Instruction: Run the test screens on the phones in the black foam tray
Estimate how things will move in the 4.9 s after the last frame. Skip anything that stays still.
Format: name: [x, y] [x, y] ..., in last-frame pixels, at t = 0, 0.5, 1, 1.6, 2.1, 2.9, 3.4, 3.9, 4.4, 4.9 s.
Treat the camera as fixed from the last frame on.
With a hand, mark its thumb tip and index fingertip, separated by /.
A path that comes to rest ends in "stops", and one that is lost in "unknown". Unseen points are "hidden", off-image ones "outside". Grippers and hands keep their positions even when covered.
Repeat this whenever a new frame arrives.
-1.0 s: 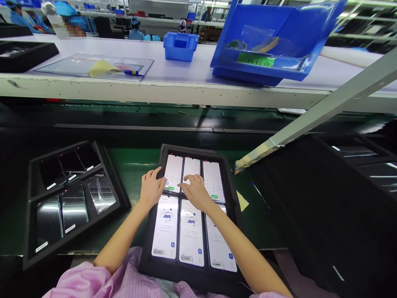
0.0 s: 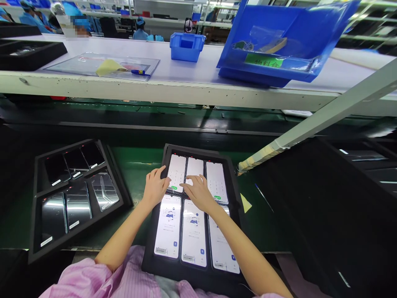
left hand: [167, 179]/[170, 184] [166, 178]/[170, 180] [166, 178]/[170, 182] [166, 179]/[171, 180] [166, 178]/[170, 181] [170, 180]/[172, 184] [179, 182]/[179, 185] [170, 181]/[171, 185] stops
right hand: [186, 185]/[179, 187] [184, 184]/[179, 182] [185, 185]/[180, 182] [188, 184]/[182, 182] [188, 184]/[182, 182] [205, 180]/[198, 181] [211, 186]/[203, 188] [204, 185]/[197, 185] [188, 175]/[184, 173] [186, 187]/[180, 186]

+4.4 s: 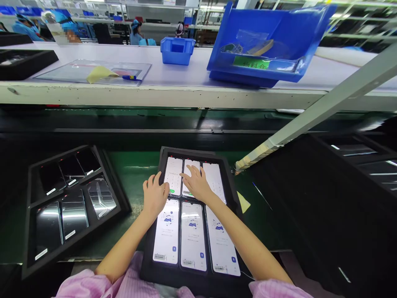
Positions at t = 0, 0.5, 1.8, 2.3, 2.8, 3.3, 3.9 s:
left hand: [166, 184]/[167, 189] [166, 185]/[167, 191] [187, 192]/[186, 190] [187, 190]/[187, 185] [187, 190]/[187, 187] [186, 190]/[185, 191] [213, 200]/[211, 195]
right hand: [184, 178]/[181, 175] [183, 190]/[178, 189] [205, 190]/[198, 193] [198, 190]/[193, 187] [203, 191]/[197, 193] [207, 190]/[200, 191] [233, 196]/[223, 195]

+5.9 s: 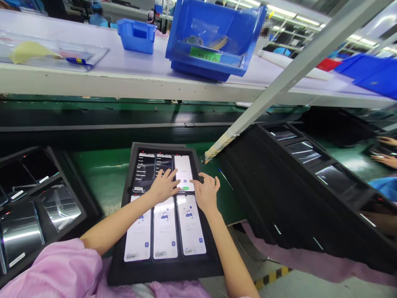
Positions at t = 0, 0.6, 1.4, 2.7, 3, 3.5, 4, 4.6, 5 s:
left hand: [180, 188]/[180, 182] [180, 188]/[179, 186] [129, 237]/[123, 208] [127, 242]/[119, 209] [128, 245]/[122, 210] [127, 246]/[123, 209] [123, 250]/[130, 238] [127, 251]/[130, 247] [129, 246]/[131, 243]
right hand: [197, 182]/[190, 184] [198, 183]/[192, 186] [158, 249]/[146, 245] [185, 250]/[179, 241] [151, 256]/[141, 249] [151, 253]/[143, 247] [149, 250]/[143, 248] [149, 250]/[144, 246] [146, 249]/[139, 242]

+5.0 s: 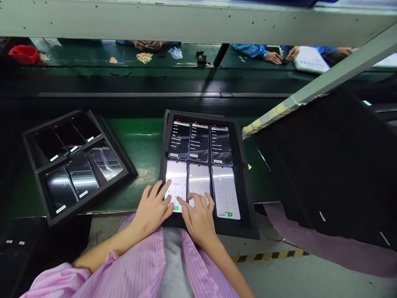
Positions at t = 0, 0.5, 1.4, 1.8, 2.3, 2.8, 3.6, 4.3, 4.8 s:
left hand: [170, 201]/[170, 199] [171, 204]/[170, 204] [196, 215]/[192, 207] [196, 215]/[194, 206] [195, 214]/[196, 201] [196, 215]/[197, 205] [220, 225]/[220, 207] [227, 227]/[223, 209] [227, 223]/[223, 203]
right hand: [187, 205]/[177, 200] [192, 206]/[182, 203] [228, 213]/[212, 207] [220, 210]/[207, 205] [213, 209]/[202, 202] [220, 210]/[208, 208] [253, 217]/[237, 210] [250, 216]/[238, 211] [246, 214]/[233, 206]

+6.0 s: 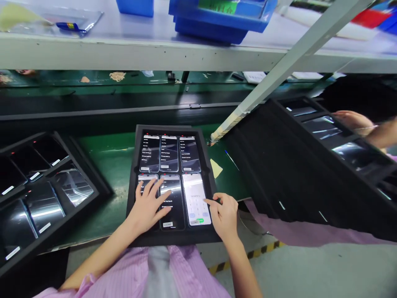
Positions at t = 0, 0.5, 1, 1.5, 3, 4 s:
left hand: [168, 205]/[170, 193] [147, 187]/[150, 180] [143, 186]/[145, 178] [140, 150]/[138, 140] [144, 155]/[135, 137] [140, 204]/[128, 180]
right hand: [215, 202]/[203, 202] [208, 217]/[196, 215] [206, 218]/[193, 214] [202, 158]/[193, 158] [186, 165]/[178, 165] [190, 215]/[182, 207]

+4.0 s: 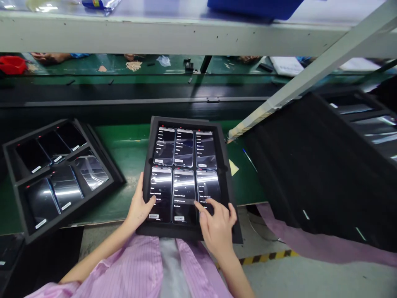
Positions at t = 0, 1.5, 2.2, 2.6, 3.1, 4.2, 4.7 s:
left hand: [153, 195]/[142, 171] [160, 137]/[162, 137] [154, 148]/[151, 136] [153, 170]/[144, 154] [155, 177]/[147, 154] [161, 140]/[161, 136] [159, 140]/[155, 129]
right hand: [204, 212]/[195, 203] [194, 139]/[188, 138] [219, 154]/[209, 153] [216, 192]/[207, 184] [189, 188]/[184, 182] [191, 138]/[187, 138] [211, 136]/[205, 139]

